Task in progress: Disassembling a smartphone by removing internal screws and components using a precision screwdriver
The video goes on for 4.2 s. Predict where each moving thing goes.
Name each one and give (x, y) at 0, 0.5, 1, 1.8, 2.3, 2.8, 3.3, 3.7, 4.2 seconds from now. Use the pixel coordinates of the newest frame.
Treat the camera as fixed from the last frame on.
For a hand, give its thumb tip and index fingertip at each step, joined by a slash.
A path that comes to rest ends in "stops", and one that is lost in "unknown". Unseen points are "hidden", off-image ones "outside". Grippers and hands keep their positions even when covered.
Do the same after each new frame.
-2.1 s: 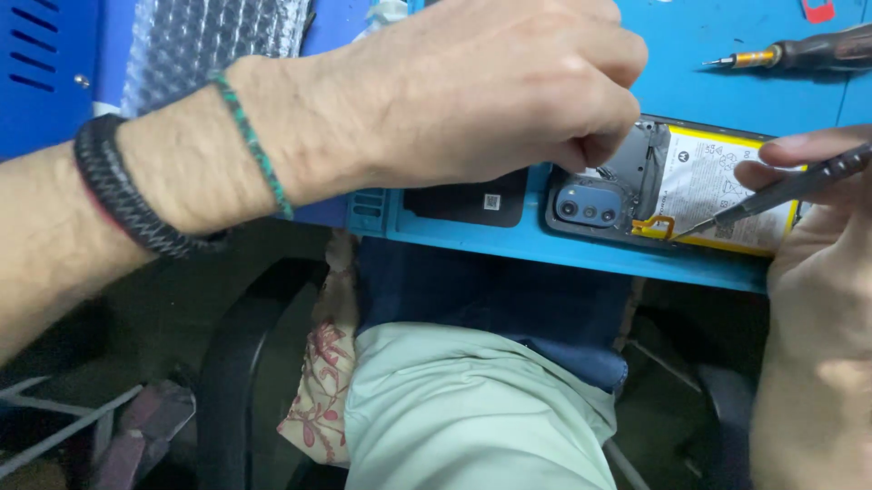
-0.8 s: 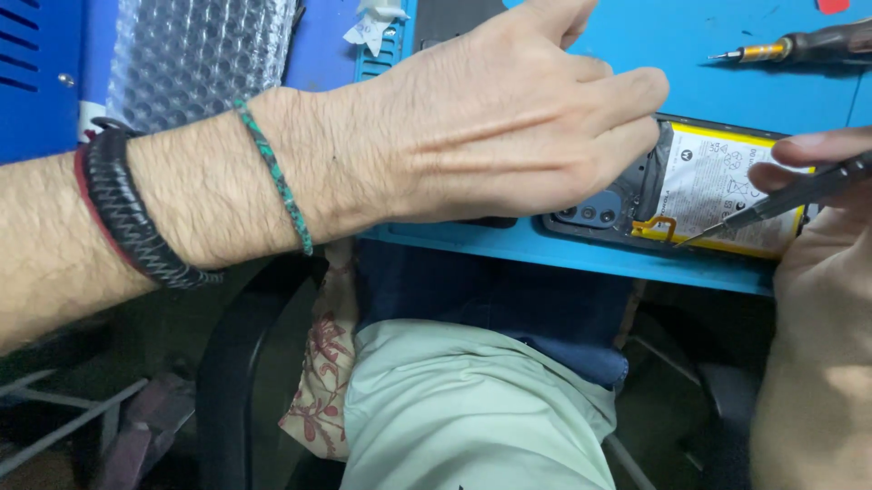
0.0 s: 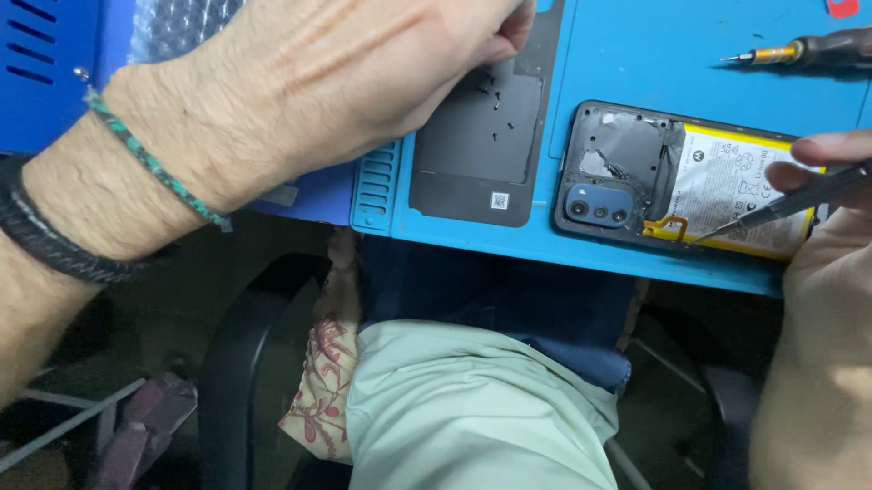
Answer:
slim gray precision screwdriver: (790, 203) (765, 182) (692, 196) (645, 208) (655, 205) (666, 197) (644, 215) (664, 207) (643, 197)
right hand: outside/(823, 142) outside/(812, 171) (799, 173)/(770, 179) (692, 289)/(749, 244) (699, 283)/(719, 228) (734, 247)/(722, 196) (679, 274)/(709, 167) (685, 254)/(699, 160) (720, 232)/(708, 113)

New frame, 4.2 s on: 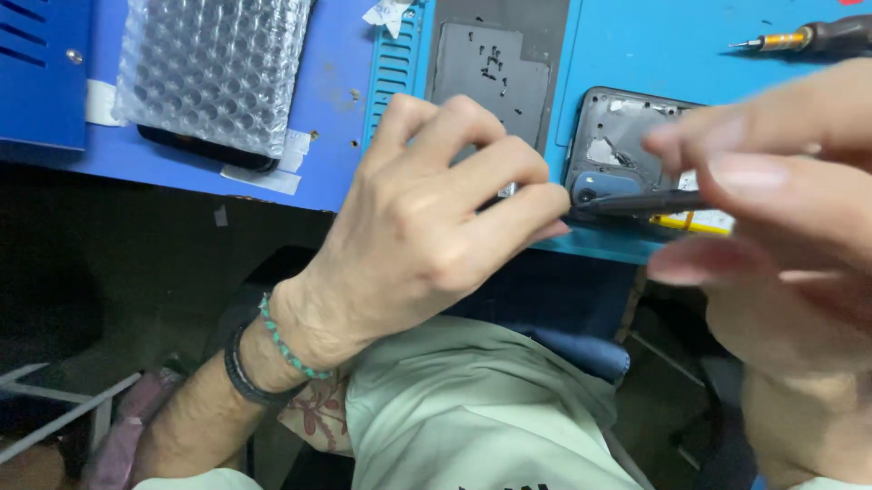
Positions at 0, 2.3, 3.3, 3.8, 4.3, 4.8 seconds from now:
slim gray precision screwdriver: (668, 203) (807, 82) (807, 82) (796, 150) (787, 202) (758, 220)
brown-handled screwdriver with gold collar: (820, 39) (769, 285) (829, 129) (864, 36) stops
left hand: (557, 177)/(530, 202) (554, 165)/(521, 206) (551, 107)/(485, 143) (448, 51)/(473, 20) (484, 74)/(508, 48) (513, 107)/(525, 106)
right hand: (741, 236)/(732, 119) (815, 337)/(771, 227) unknown

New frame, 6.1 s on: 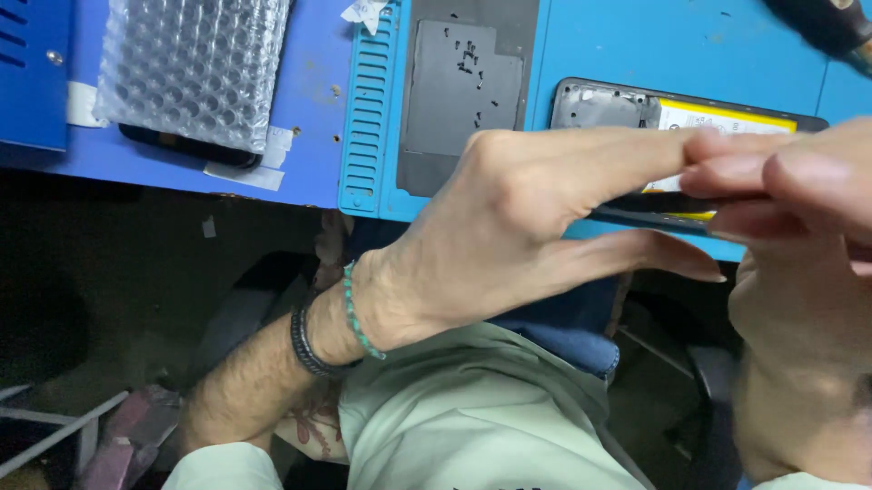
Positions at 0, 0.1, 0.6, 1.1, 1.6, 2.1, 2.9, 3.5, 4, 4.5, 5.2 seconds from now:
opened smartphone: (674, 129) (674, 129) (674, 129) (674, 129) (674, 129) (674, 129) (674, 129) (674, 129) (674, 129) (703, 161) (717, 228)
slim gray precision screwdriver: (688, 204) (723, 193) (703, 204) (725, 191) (713, 203) (743, 172) (750, 184) (850, 147) outside outside outside
left hand: (689, 248)/(702, 180) (682, 240)/(701, 181) (596, 146)/(568, 149) (588, 167)/(538, 218) (587, 205)/(550, 244) (583, 199)/(549, 239) (592, 166)/(553, 238) (468, 34)/(457, 70) (486, 79)/(495, 66) (605, 215)/(596, 65) (586, 228)/(594, 94)
right hand: (797, 177)/(780, 152) (807, 197)/(779, 150) (813, 196)/(792, 142) (832, 199)/(800, 138) (811, 182)/(816, 119) (846, 192)/(815, 82) (844, 191)/(819, 132) unknown

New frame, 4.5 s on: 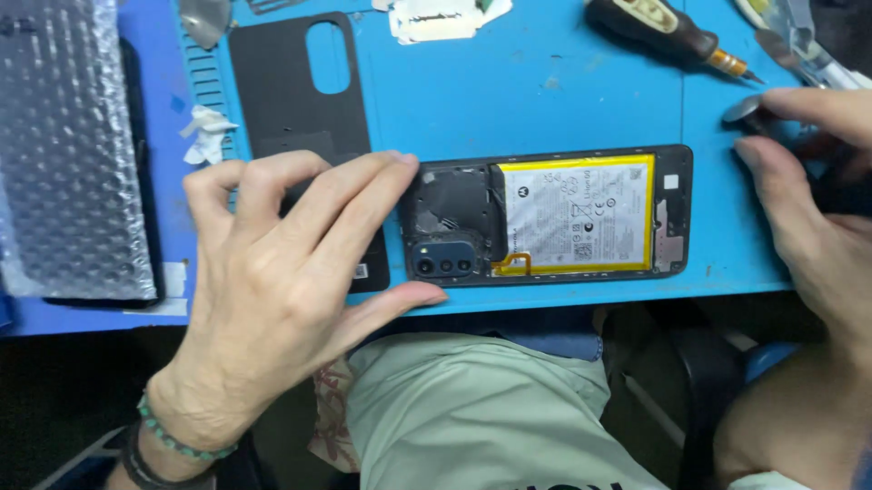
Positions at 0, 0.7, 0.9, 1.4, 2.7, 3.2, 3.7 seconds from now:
opened smartphone: (545, 215) (619, 246) (619, 255) (529, 274) (550, 263) (544, 265) (560, 270)
slim gray precision screwdriver: (777, 128) (770, 155) stops
brown-handled screwdriver with gold collar: (668, 33) (668, 33) (668, 33) (668, 33) outside hidden hidden
left hand: (456, 289)/(398, 159) (452, 295)/(371, 215) (424, 271)/(377, 239) (378, 284)/(376, 310) (369, 301)/(402, 312) (367, 295)/(403, 307) (384, 318)/(414, 316)
right hand: (755, 138)/(776, 98) (694, 262)/(737, 210) (752, 294)/(707, 274) (635, 248)/(661, 223) outside unknown

